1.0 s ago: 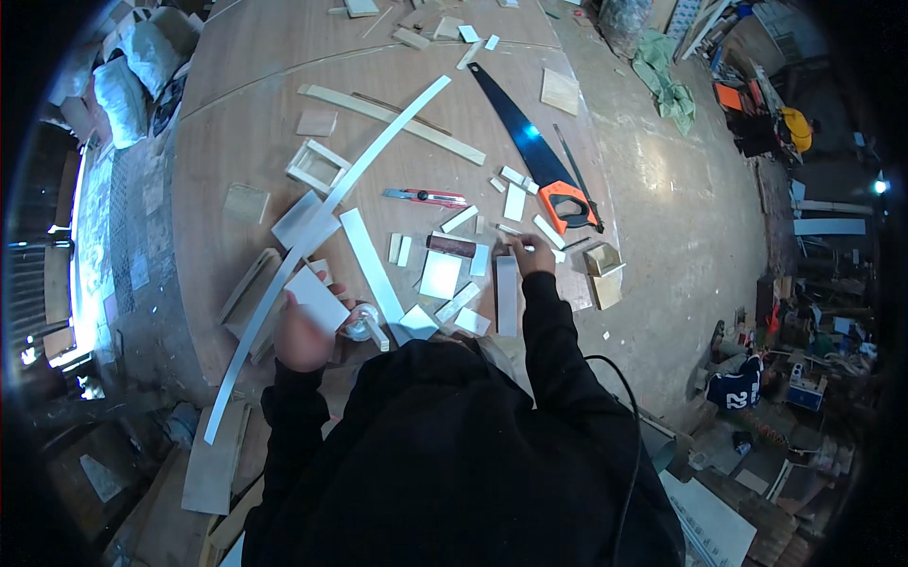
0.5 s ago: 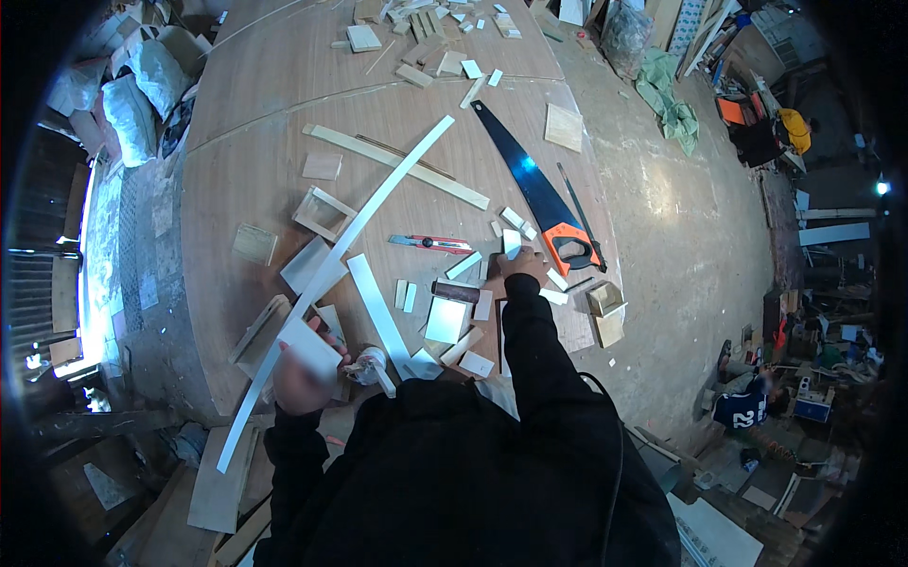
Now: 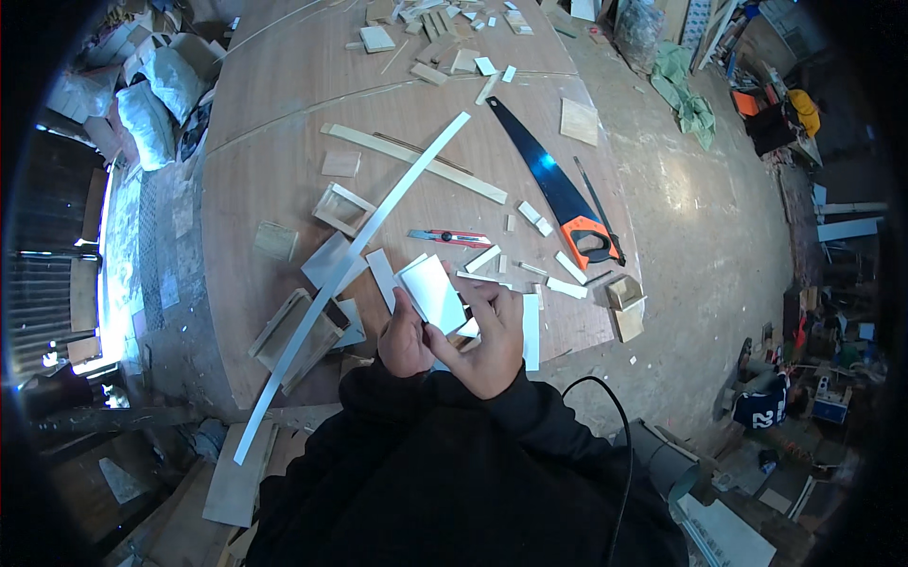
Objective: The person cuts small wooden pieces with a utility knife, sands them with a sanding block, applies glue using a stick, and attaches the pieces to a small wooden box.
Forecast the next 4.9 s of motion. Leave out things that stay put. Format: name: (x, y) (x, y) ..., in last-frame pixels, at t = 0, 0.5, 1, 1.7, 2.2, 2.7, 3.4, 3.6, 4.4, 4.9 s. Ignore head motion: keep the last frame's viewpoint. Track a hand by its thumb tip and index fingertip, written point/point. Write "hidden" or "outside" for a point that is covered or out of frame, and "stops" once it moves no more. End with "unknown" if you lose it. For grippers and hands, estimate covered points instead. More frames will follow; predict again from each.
larger white rectangular wood piece: (424, 293) (426, 309) (453, 353) (458, 414) (496, 428) (546, 453) (565, 441) (548, 450) (412, 429) (398, 435)
smaller white rectangular wood piece: (436, 295) (430, 320) (459, 358) (467, 419) (506, 433) (560, 455) (577, 447) (560, 459) (414, 436) (397, 444)
left hand: (388, 289)/(440, 265) (384, 291)/(449, 275) (427, 328)/(478, 314) (444, 385)/(489, 380) (490, 414)/(511, 403) (528, 438)/(548, 426) (518, 457)/(522, 433) (528, 466)/(528, 437) (404, 427)/(416, 399) (392, 438)/(407, 407)
right hand: (437, 331)/(458, 282) (458, 372)/(464, 318) (468, 389)/(470, 356) (470, 444)/(474, 413) (505, 456)/(514, 425) (562, 468)/(566, 448) (575, 462)/(578, 438) (564, 466)/(564, 448) (435, 452)/(428, 434) (418, 455)/(408, 441)

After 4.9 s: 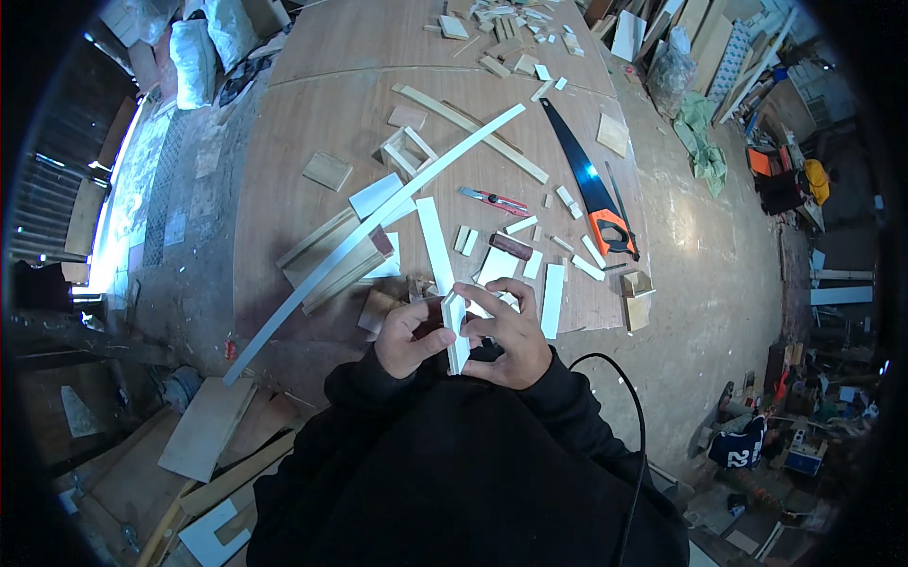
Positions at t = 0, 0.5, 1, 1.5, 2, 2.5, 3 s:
larger white rectangular wood piece: (453, 333) (449, 328) (430, 354) (460, 397) (484, 369) (484, 361) (491, 370)
smaller white rectangular wood piece: (460, 332) (512, 301) (537, 290) stops
left hand: (448, 333)/(462, 311) (439, 321)/(462, 303) (432, 343)/(443, 329) (453, 387)/(460, 369) (478, 361)/(480, 346) (480, 353)/(481, 338) (477, 366)/(487, 346)
right hand: (465, 364)/(471, 329) (497, 339)/(523, 298) (528, 308)/(540, 281) (534, 270)/(538, 247) (516, 260)/(524, 239) (517, 258)/(519, 235) (512, 248)/(514, 238)

